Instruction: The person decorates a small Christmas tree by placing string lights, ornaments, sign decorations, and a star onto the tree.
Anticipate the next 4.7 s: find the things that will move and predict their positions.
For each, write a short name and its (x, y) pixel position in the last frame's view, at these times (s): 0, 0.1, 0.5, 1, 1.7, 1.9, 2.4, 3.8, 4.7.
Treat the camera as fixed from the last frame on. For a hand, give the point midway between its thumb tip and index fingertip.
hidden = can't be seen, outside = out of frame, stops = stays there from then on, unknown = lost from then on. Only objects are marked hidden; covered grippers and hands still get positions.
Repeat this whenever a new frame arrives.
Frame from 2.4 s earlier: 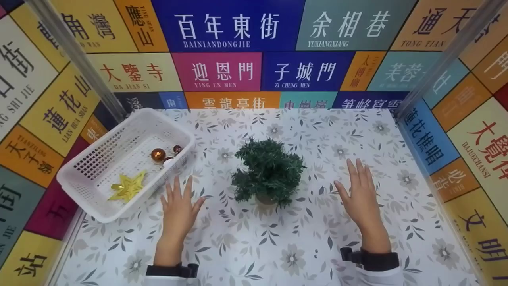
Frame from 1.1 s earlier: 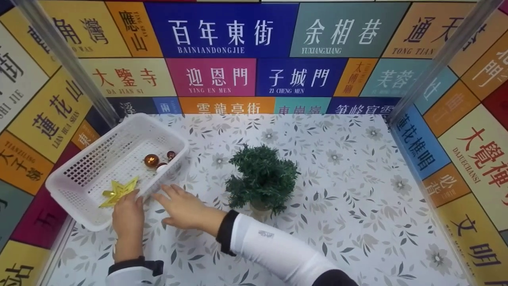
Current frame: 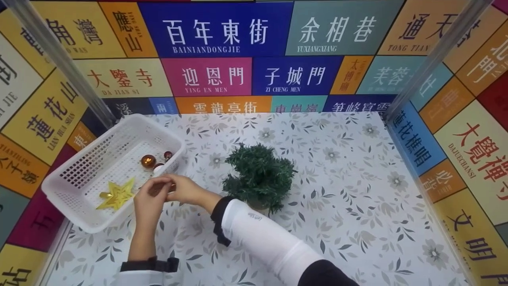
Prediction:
thin wire string lights: (165, 188) (166, 187) (165, 185) (161, 178) (164, 171) (165, 171) (170, 167) (185, 187) (189, 220)
left hand: (174, 177) (175, 177) (171, 174) (155, 175) (159, 171) (156, 173) (167, 158) (200, 184) (208, 218)
right hand: (165, 186) (166, 185) (169, 179) (174, 169) (181, 159) (186, 159) (181, 166) (182, 167) (192, 211)

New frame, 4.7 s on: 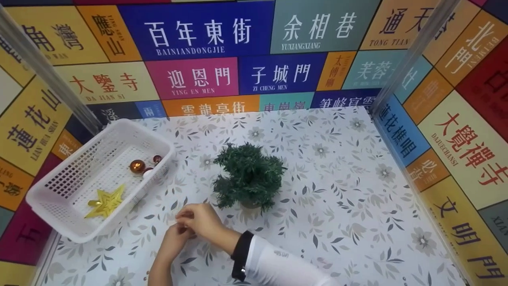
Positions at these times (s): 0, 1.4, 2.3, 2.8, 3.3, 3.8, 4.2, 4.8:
thin wire string lights: (181, 222) (235, 227) (255, 231) (259, 231) (259, 228) (259, 227) (259, 226) (264, 223)
left hand: (200, 220) (235, 233) (237, 236) (236, 234) (235, 232) (233, 228) (233, 227) (251, 218)
right hand: (183, 214) (245, 221) (286, 219) (294, 220) (298, 218) (297, 216) (293, 218) (288, 216)

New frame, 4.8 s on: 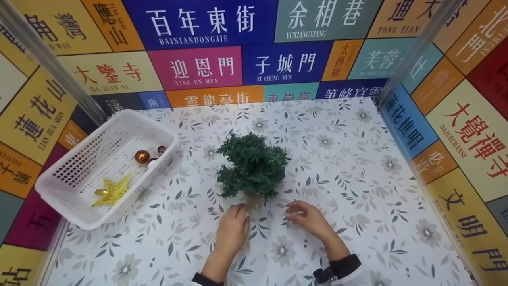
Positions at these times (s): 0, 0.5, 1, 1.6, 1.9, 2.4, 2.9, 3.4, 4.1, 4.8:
thin wire string lights: (267, 213) (276, 211) (271, 217) (275, 212) (276, 213) (271, 215) (271, 215) (271, 216) (268, 216) (277, 216)
left hand: (254, 208) (284, 214) (278, 213) (270, 211) (259, 215) (247, 217) (254, 218) (251, 215) (236, 208) (262, 214)
right hand: (291, 207) (282, 208) (277, 210) (293, 204) (304, 202) (307, 209) stops

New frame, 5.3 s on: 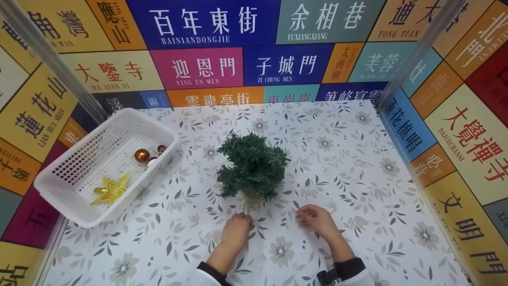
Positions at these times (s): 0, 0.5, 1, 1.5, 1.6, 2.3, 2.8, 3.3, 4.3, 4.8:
thin wire string lights: (273, 216) (272, 213) (272, 211) (274, 208) (273, 208) (275, 206) (275, 205) (269, 207) (266, 207) (267, 201)
left hand: (254, 222) (254, 213) (258, 211) (262, 210) (262, 210) (252, 204) (247, 209) (233, 206) (222, 194) (223, 184)
right hand: (304, 210) (302, 207) (303, 205) (297, 194) (292, 197) (307, 200) (316, 194) (315, 204) (314, 210) (317, 202)

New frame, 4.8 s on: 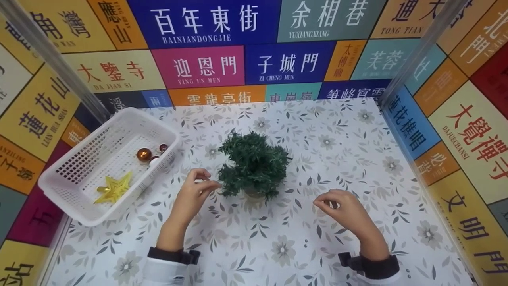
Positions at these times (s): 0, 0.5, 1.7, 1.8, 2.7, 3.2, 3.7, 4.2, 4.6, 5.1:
thin wire string lights: (268, 200) (272, 197) (278, 193) (279, 192) (292, 192) (312, 193) (311, 199) (314, 204) (313, 205) (305, 205)
left hand: (224, 183) (229, 169) (238, 159) (239, 158) (262, 188) (314, 201) (317, 213) (315, 226) (311, 226) (293, 226)
right hand: (319, 201) (322, 199) (329, 188) (329, 188) (331, 185) (329, 184) (327, 182) (331, 181) (333, 178) (334, 177)

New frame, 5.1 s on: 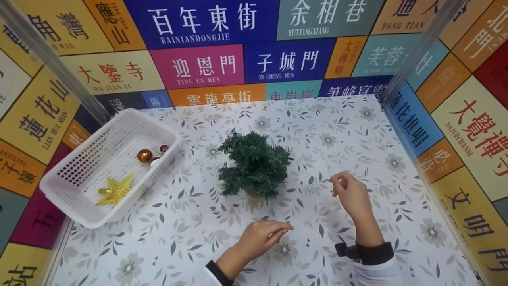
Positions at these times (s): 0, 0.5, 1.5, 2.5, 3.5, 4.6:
thin wire string lights: (306, 205) (297, 197) (307, 202) (308, 212) (305, 214) (295, 205)
left hand: (295, 226) (280, 207) (304, 211) (299, 240) (287, 247) (270, 217)
right hand: (336, 175) (334, 176) (325, 185) (334, 178) (338, 176) (335, 172)

